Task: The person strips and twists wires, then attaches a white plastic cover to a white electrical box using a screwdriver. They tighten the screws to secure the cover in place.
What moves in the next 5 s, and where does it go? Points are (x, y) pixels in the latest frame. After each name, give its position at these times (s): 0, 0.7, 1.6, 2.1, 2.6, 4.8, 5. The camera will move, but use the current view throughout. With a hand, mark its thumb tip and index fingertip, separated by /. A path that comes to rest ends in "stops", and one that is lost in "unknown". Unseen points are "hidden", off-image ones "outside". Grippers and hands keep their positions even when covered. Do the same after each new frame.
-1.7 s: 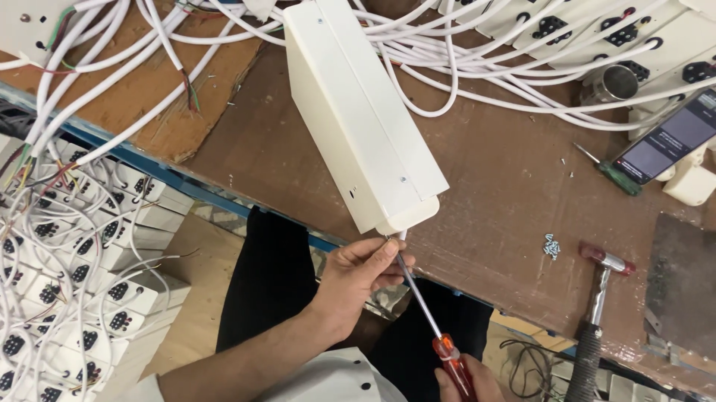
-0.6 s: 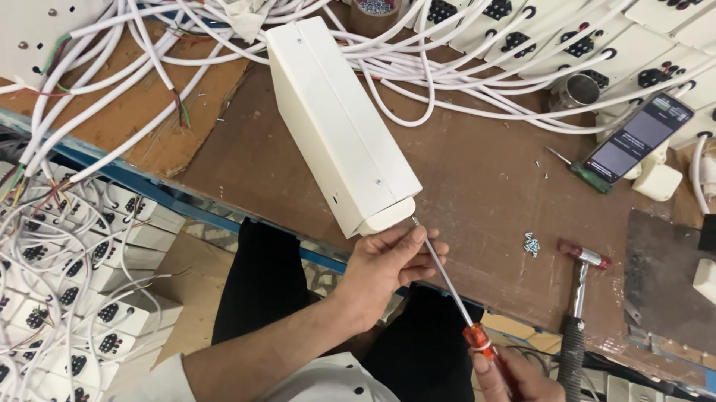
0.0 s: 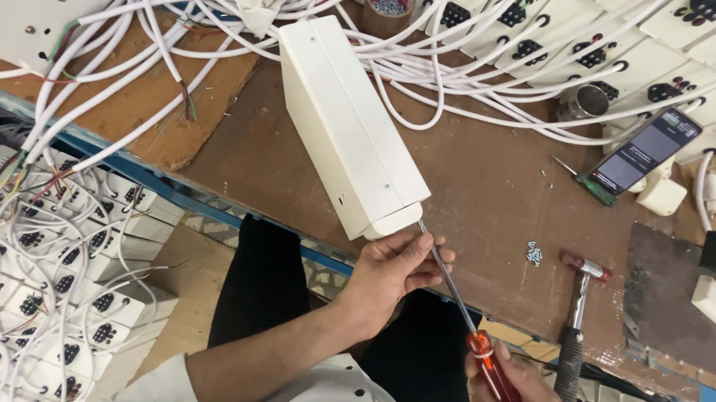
right hand: (500, 340)/(474, 368) (492, 347)/(489, 335) (489, 349)/(471, 351) unknown

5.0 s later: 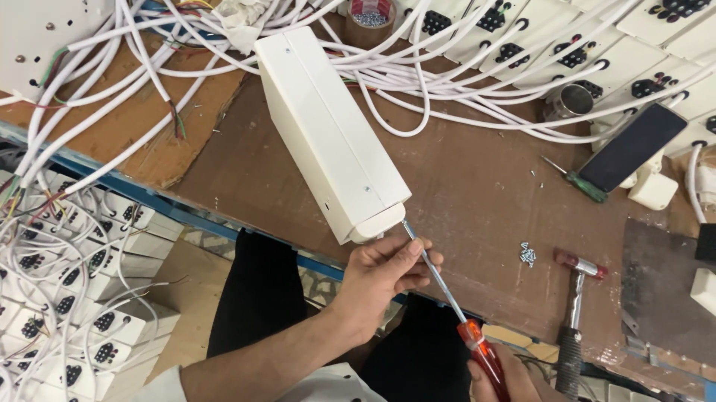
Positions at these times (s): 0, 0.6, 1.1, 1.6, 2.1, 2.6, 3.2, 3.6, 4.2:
red-handled screwdriver: (459, 314) (458, 316) (454, 309) (452, 302) (452, 302) (456, 302) (460, 296) (462, 298) (453, 295)
left hand: (415, 247)/(430, 247) (417, 249)/(432, 249) (416, 247)/(431, 246) (415, 242)/(429, 243) (414, 241)/(427, 244) (413, 238)/(427, 235) (415, 233)/(428, 234) (414, 233)/(428, 231) (410, 230)/(424, 228)
right hand: (483, 377)/(485, 345) (477, 359)/(482, 345) (513, 342)/(480, 345) (591, 145)/(610, 136) (569, 218)/(595, 205) (467, 350)/(494, 319) (485, 338)/(482, 321) unknown

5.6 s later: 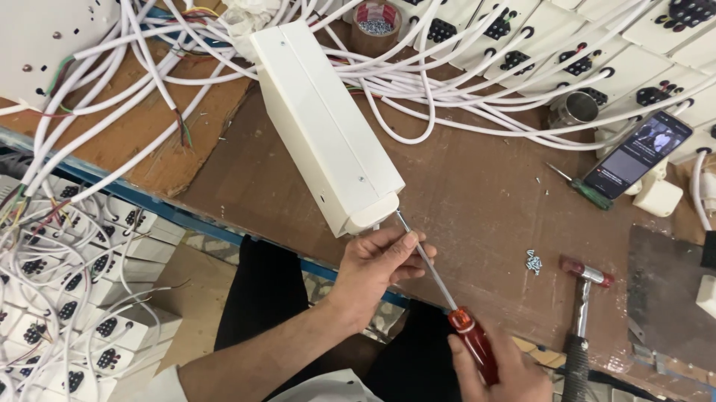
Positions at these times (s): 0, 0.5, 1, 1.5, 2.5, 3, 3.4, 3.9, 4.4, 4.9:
red-handled screwdriver: (451, 301) (454, 302) (446, 300) (438, 320) (403, 320) (399, 323) (400, 318) (401, 319) (397, 319) (392, 325)
left hand: (408, 238)/(422, 238) (409, 238)/(422, 240) (406, 238)/(419, 238) (392, 249)/(406, 245) (358, 245)/(373, 244) (360, 249)/(376, 251) (352, 241)/(368, 239) stops
right hand: (459, 338)/(468, 316) (475, 330)/(477, 312) (471, 326)/(460, 318) (460, 353)/(465, 335) (408, 353)/(423, 331) (425, 346)/(405, 364) (405, 357)/(425, 327) (406, 353)/(420, 320) (401, 349)/(413, 320) (415, 342)/(383, 342)

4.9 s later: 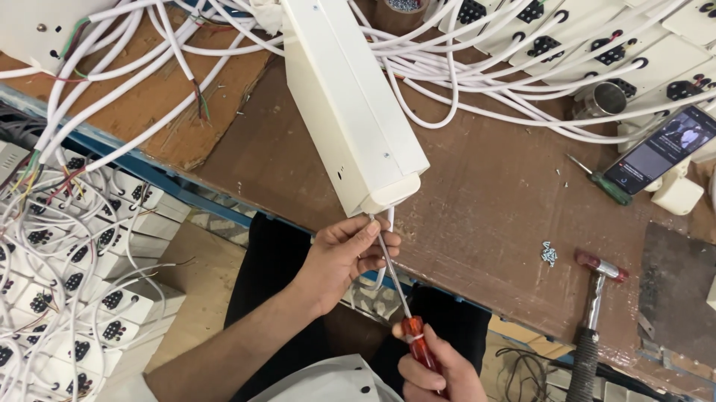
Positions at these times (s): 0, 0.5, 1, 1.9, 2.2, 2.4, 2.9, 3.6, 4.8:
left hand: (371, 225)/(387, 227) (366, 220)/(382, 220) (366, 221)/(381, 221) (366, 221)/(382, 221) (367, 220)/(379, 221) (365, 219)/(378, 221) (364, 214)/(378, 215) (329, 17)/outside (330, 26)/outside
right hand: (428, 329)/(395, 327) (408, 337)/(421, 309) (412, 329)/(410, 314) (427, 325)/(398, 321) (414, 325)/(393, 320) (412, 331)/(404, 318) (404, 332)/(402, 311) (407, 329)/(427, 315) (419, 316)/(410, 320)

